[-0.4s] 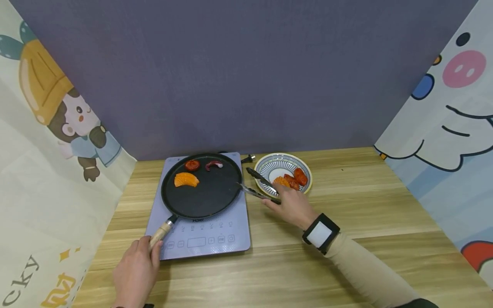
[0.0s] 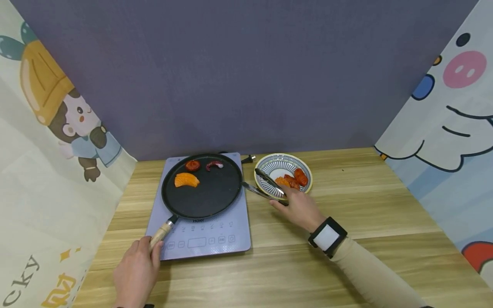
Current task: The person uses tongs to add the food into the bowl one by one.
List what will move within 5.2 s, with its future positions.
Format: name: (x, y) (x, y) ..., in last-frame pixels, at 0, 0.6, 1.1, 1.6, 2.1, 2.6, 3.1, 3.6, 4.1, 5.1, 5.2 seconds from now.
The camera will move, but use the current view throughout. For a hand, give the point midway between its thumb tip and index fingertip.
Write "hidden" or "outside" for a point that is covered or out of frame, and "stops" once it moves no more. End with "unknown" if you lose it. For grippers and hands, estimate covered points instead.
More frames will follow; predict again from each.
metal tongs: (267, 187) (278, 190) (287, 190) (294, 190) (295, 192) (293, 190) (290, 190) stops
right hand: (278, 195) (289, 199) (298, 201) (305, 200) (305, 202) (302, 199) (300, 199) (299, 197) stops

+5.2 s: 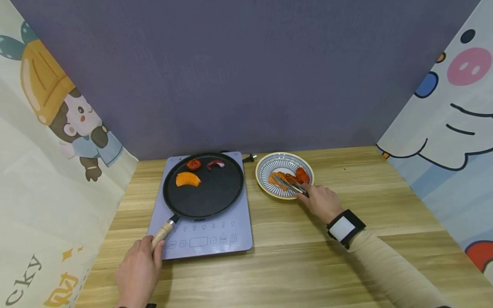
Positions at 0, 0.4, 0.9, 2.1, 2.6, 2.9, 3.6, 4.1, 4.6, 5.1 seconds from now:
metal tongs: (292, 186) (292, 186) (292, 186) (280, 174) (268, 172) (258, 172) (243, 174) (237, 175) (234, 177) (232, 177)
striped orange salmon slice: (279, 180) (279, 180) (278, 179) (267, 166) (253, 164) (242, 166) (227, 170) (223, 173) (220, 175) (219, 176)
right hand: (302, 193) (302, 193) (302, 193) (294, 182) (281, 180) (271, 179) (256, 178) (251, 180) (248, 181) (245, 183)

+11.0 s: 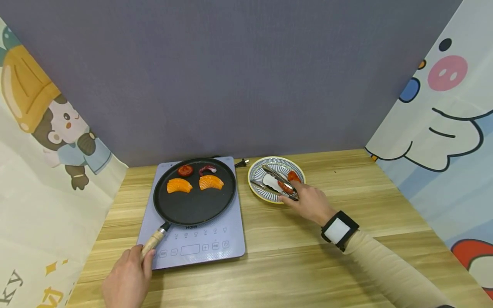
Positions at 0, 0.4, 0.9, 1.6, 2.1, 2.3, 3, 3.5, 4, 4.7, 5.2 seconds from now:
metal tongs: (276, 184) (279, 184) (284, 183) (291, 187) (293, 187) (293, 187) (291, 187) (292, 188) (291, 189) (291, 188) (289, 186)
right hand: (288, 191) (290, 190) (295, 191) (303, 195) (304, 196) (305, 195) (301, 195) (303, 197) (301, 196) stops

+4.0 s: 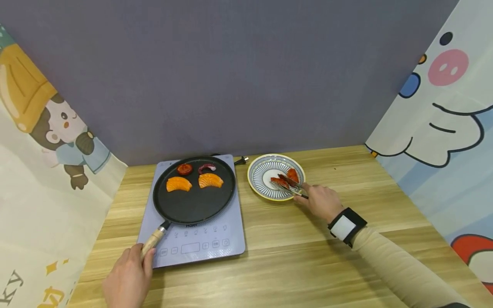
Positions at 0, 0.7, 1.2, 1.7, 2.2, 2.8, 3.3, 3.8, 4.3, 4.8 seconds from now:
metal tongs: (291, 187) (291, 186) (289, 183) (288, 183) (282, 179) (270, 176) (258, 177) (246, 182) (233, 188) (223, 192)
red glazed chicken wing: (280, 181) (280, 181) (277, 178) (275, 177) (270, 174) (257, 172) (244, 172) (230, 178) (216, 184) (206, 190)
right hand: (301, 194) (301, 193) (300, 190) (299, 190) (295, 186) (283, 183) (272, 184) (256, 186) (245, 192) (236, 196)

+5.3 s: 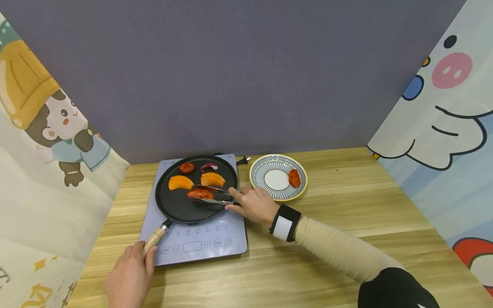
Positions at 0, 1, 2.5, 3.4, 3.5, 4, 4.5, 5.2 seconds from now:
metal tongs: (214, 195) (199, 201) (193, 199) (195, 199) (195, 199) (196, 199) (201, 197) (215, 185)
red glazed chicken wing: (201, 194) (187, 201) (181, 200) stops
right hand: (229, 200) (215, 206) (206, 205) (209, 206) (208, 206) (207, 201) (212, 201) (227, 190)

